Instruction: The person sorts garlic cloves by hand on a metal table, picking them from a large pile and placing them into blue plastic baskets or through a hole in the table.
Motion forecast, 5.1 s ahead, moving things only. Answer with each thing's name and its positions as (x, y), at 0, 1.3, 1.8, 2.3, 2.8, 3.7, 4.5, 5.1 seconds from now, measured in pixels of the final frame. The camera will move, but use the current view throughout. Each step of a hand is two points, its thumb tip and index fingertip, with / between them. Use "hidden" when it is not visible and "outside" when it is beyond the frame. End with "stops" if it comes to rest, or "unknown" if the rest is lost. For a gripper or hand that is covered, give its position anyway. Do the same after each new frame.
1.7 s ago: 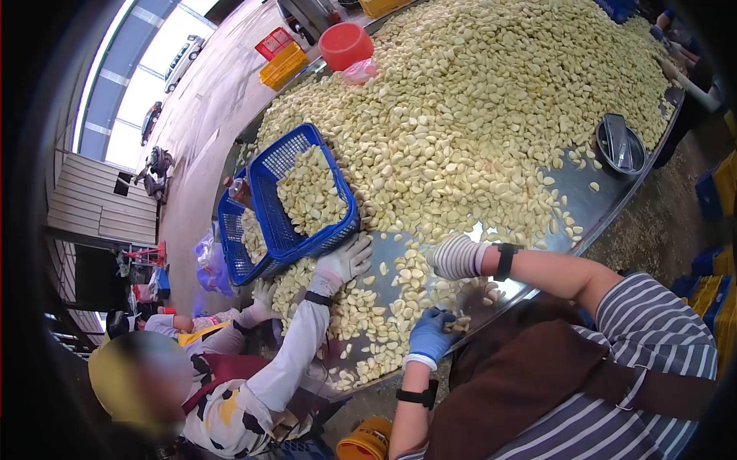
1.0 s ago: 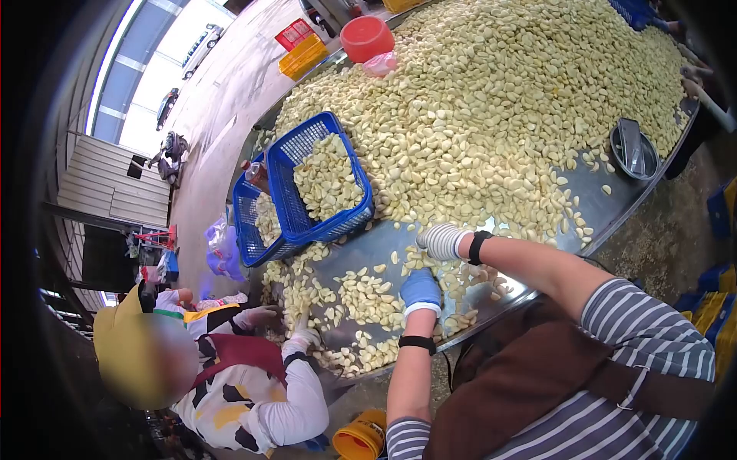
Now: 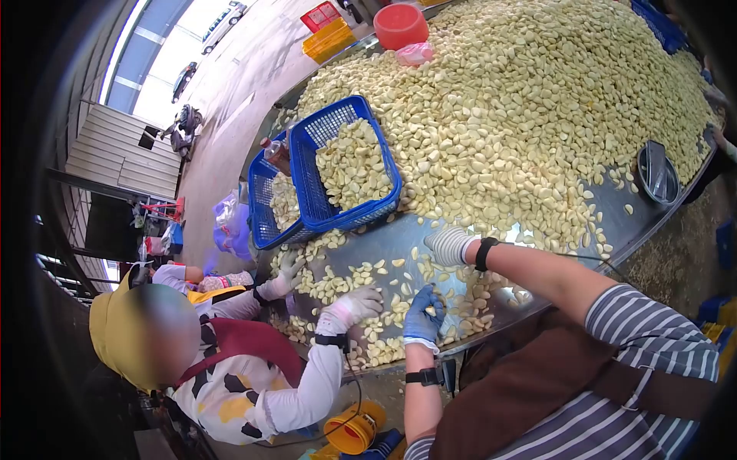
small bunch of garlic cloves: (432, 310) hidden (431, 319) (512, 288) hidden hidden hidden hidden
left hand: (421, 291)/(427, 286) (405, 315)/(394, 310) (425, 303)/(431, 302) (511, 293)/(508, 283) (504, 259)/(497, 244) (540, 266)/(535, 255) (522, 277)/(517, 269) (499, 258)/(505, 254)
right hand: (437, 256)/(437, 249) (515, 208)/(510, 204) (479, 277)/(470, 275) (510, 293)/(508, 299) (598, 319)/(600, 314) (567, 249)/(562, 240) (537, 240)/(534, 237) (536, 262)/(536, 258)

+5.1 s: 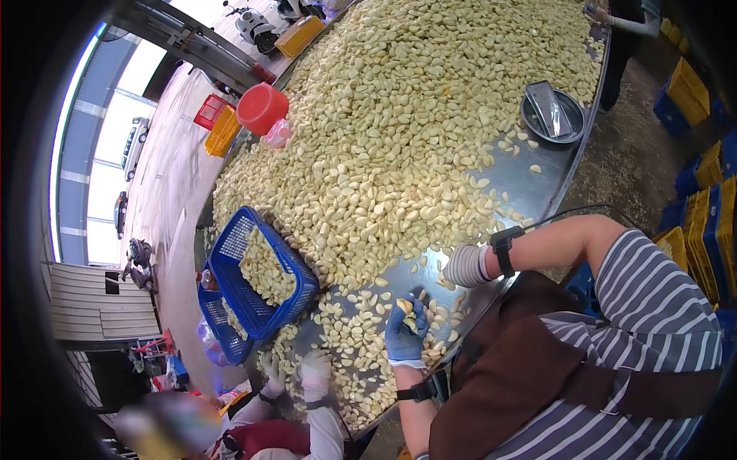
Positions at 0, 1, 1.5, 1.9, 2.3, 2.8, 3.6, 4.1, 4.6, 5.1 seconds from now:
small bunch of garlic cloves: (407, 308) (412, 319) (407, 330) (418, 316) (429, 300) (443, 279) hidden hidden hidden hidden
left hand: (403, 304)/(410, 296) (421, 315)/(411, 304) (397, 333)/(397, 316) (420, 310)/(416, 299) (482, 275)/(484, 272) (457, 280)/(446, 268) (445, 258)/(442, 241) (434, 265)/(429, 260) (429, 266)/(425, 258) (417, 276)/(400, 262)
right hand: (456, 279)/(456, 274) (410, 315)/(427, 319) (416, 298)/(414, 303) (482, 219)/(486, 229) (491, 215)/(484, 217) (451, 274)/(461, 287) (539, 281)/(529, 276) (436, 268)/(432, 264) (531, 191)/(531, 189) (518, 220)/(516, 213)

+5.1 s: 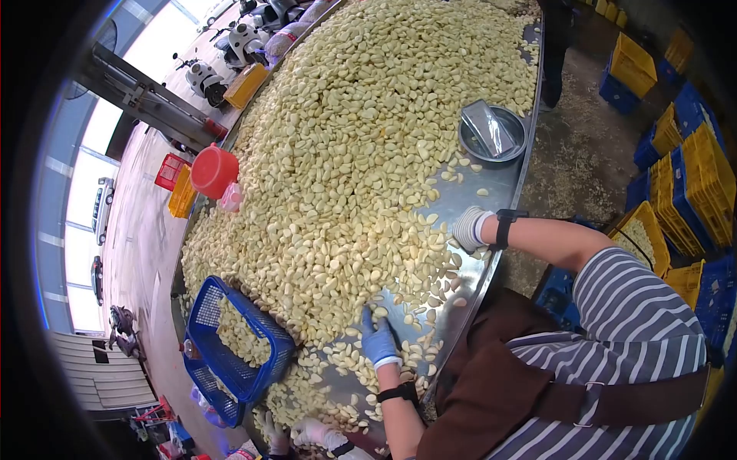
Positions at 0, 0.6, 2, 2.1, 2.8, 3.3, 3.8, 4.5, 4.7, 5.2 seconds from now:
handful of peeled garlic cloves: hidden hidden (391, 323) (392, 326) (393, 330) (383, 339) (391, 340) (376, 350) (382, 351) (287, 378)
left hand: (384, 320)/(366, 310) (409, 282)/(400, 274) (398, 321)/(384, 321) (400, 324)/(386, 325) (392, 321)/(392, 320) (365, 338)/(368, 318) (362, 341)/(376, 321) (355, 348)/(359, 336) (359, 351)/(365, 333) (271, 385)/(270, 369)
right hand: (472, 247)/(470, 240) (430, 228)/(429, 239) (401, 279)/(401, 276) (402, 278)/(401, 276) (401, 256)/(405, 253) (407, 281)/(401, 273) (388, 299)/(387, 292) (403, 291)/(399, 288) (395, 294)/(393, 289) (401, 286)/(398, 274)

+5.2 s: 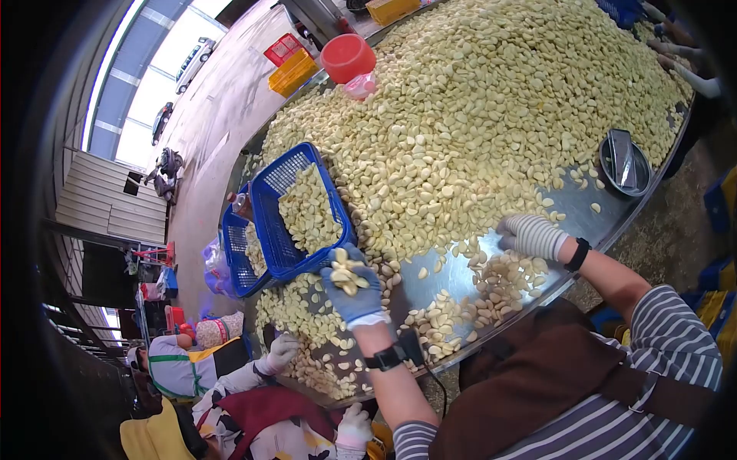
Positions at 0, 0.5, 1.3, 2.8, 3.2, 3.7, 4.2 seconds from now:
left hand: (325, 272)/(333, 255) (385, 302)/(379, 301) (407, 247)/(401, 244) (385, 275)/(394, 270) (359, 298)/(366, 301) (424, 280)/(417, 275) (395, 282)/(402, 281)
right hand: (505, 242)/(504, 232) (539, 282)/(534, 250) (452, 267)/(451, 260) (391, 245)/(390, 241) (398, 240)/(393, 238) (428, 228)/(428, 227) (391, 246)/(387, 237)

